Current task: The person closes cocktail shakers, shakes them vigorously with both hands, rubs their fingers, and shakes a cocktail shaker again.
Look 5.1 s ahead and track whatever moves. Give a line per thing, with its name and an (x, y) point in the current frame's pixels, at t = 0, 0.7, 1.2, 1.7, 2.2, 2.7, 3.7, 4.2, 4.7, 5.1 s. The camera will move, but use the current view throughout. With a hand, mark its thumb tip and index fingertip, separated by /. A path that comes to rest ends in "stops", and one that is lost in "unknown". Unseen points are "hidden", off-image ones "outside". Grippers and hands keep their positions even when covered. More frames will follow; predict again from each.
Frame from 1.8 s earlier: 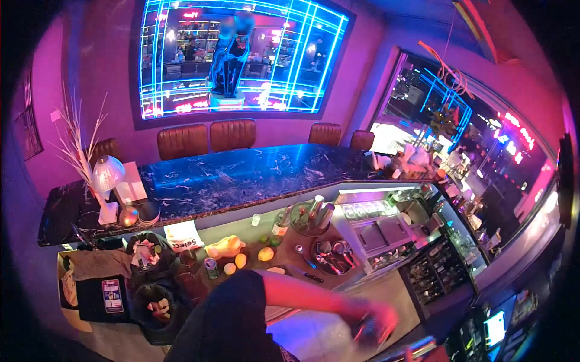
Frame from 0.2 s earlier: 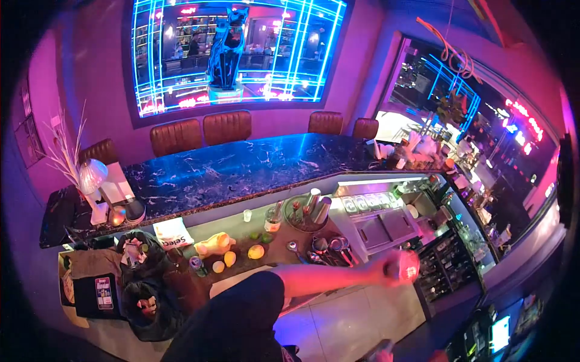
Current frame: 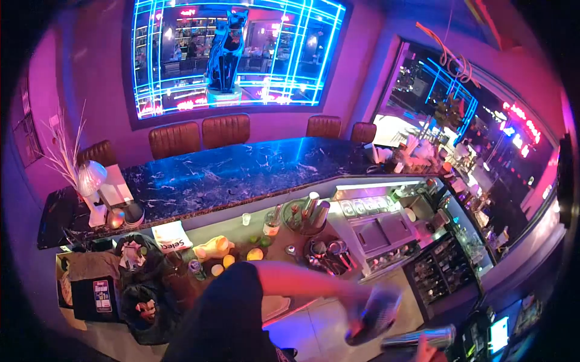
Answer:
steel cocktail shaker: (374, 317) (372, 279) (359, 287) (269, 291) (229, 297) (219, 289) (221, 285) (226, 288) stops
steel cocktail shaker: (419, 339) (365, 357) (374, 352) (313, 329) (263, 305) (261, 303) (258, 287) stops
left hand: (356, 327)/(384, 314) (370, 306)/(381, 289) (356, 300)/(366, 273) (272, 307)/(272, 285) (237, 309)/(229, 288) (231, 302)/(220, 279) (231, 301)/(209, 270) (232, 278)/(229, 272) (332, 332)/(313, 330) outside/(376, 339)
right hand: (423, 341)/(422, 339) (372, 360)/(378, 355) (365, 355)/(375, 350) (300, 339)/(319, 319) (254, 315)/(268, 294) (250, 311)/(262, 289) (249, 301)/(268, 274) (267, 330)/(275, 337) (297, 342)/(289, 356) outside/(340, 355)

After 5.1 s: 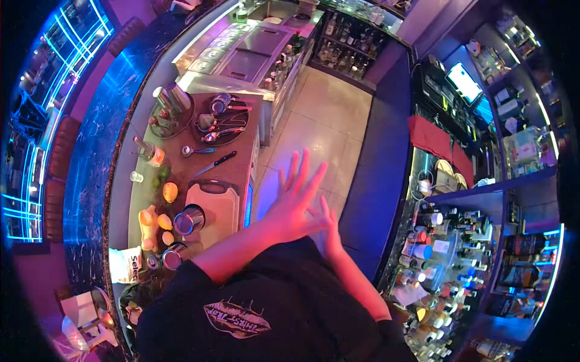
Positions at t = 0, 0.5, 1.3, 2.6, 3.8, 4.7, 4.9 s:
left hand: (334, 224)/(328, 168) (356, 201)/(360, 159) (356, 169)/(348, 149) (227, 285)/(202, 228) (176, 304)/(147, 285) (173, 287)/(159, 284) (173, 285)/(159, 280)
right hand: (334, 209)/(320, 198) (354, 196)/(323, 173) (322, 175)/(295, 166) (238, 235)/(234, 226) (137, 223)/(152, 268) (162, 187)/(173, 246) (163, 186)/(174, 244)

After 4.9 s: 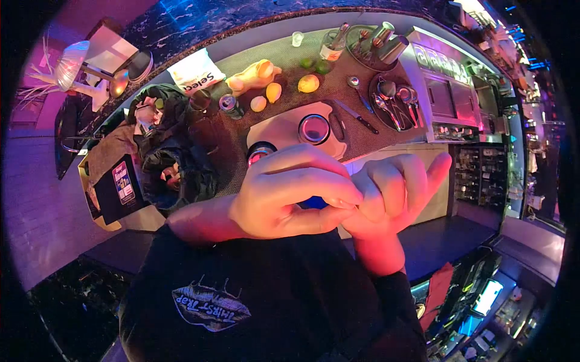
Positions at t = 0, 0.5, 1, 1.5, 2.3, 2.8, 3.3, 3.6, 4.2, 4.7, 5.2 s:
left hand: (344, 213)/(350, 198) (352, 214)/(360, 199) (363, 225)/(373, 215) (411, 254)/(424, 248) (466, 300)/(473, 297) (479, 327)/(484, 329) (489, 323)/(493, 326) (498, 309)/(502, 312) (490, 276)/(494, 276) (503, 231)/(497, 242) (510, 231)/(500, 240)
right hand: (449, 158)/(415, 205) (450, 158)/(417, 209) (459, 178)/(424, 223) (477, 247)/(445, 270) (471, 311)/(464, 317) (476, 340)/(472, 342) (480, 342)/(477, 341) (488, 332)/(486, 329) (486, 301)/(488, 295) (497, 267)/(494, 260) (503, 263)/(498, 258)

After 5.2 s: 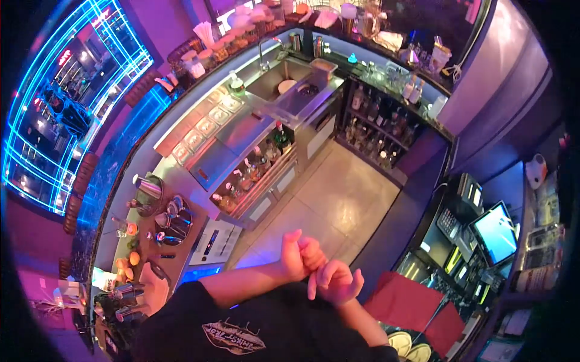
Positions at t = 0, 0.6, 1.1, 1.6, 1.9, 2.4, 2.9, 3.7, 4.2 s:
left hand: (293, 229)/(298, 257) outside (323, 331)/(339, 324) (273, 264)/(286, 254) (231, 285)/(228, 278) (141, 320)/(134, 323) (105, 311)/(101, 308) (134, 315)/(122, 306) (141, 316)/(127, 306)
right hand: (364, 270)/(326, 282) (456, 358)/outside (434, 313)/(380, 342) (344, 248)/(320, 265) (287, 268)/(286, 265) (259, 306)/(262, 303) (232, 311)/(237, 310) (240, 319)/(246, 317) (257, 330)/(262, 329)

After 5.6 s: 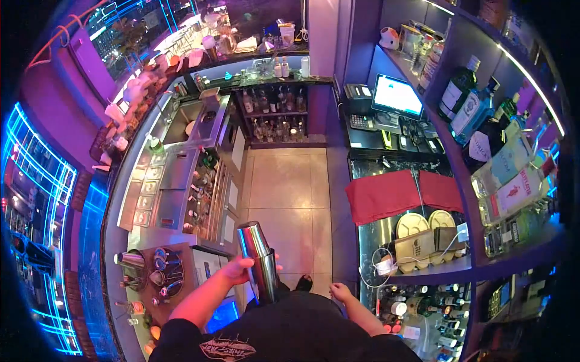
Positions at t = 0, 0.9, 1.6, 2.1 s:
steel cocktail shaker: (258, 261) (239, 210) (243, 235) (210, 270)
left hand: (250, 262)/(272, 251) (239, 221)/(241, 214) (244, 244)/(250, 240) (216, 273)/(212, 261)
right hand: (329, 285)/(328, 288) (331, 283)/(331, 285) (326, 290)/(328, 290) (321, 301)/(324, 301)

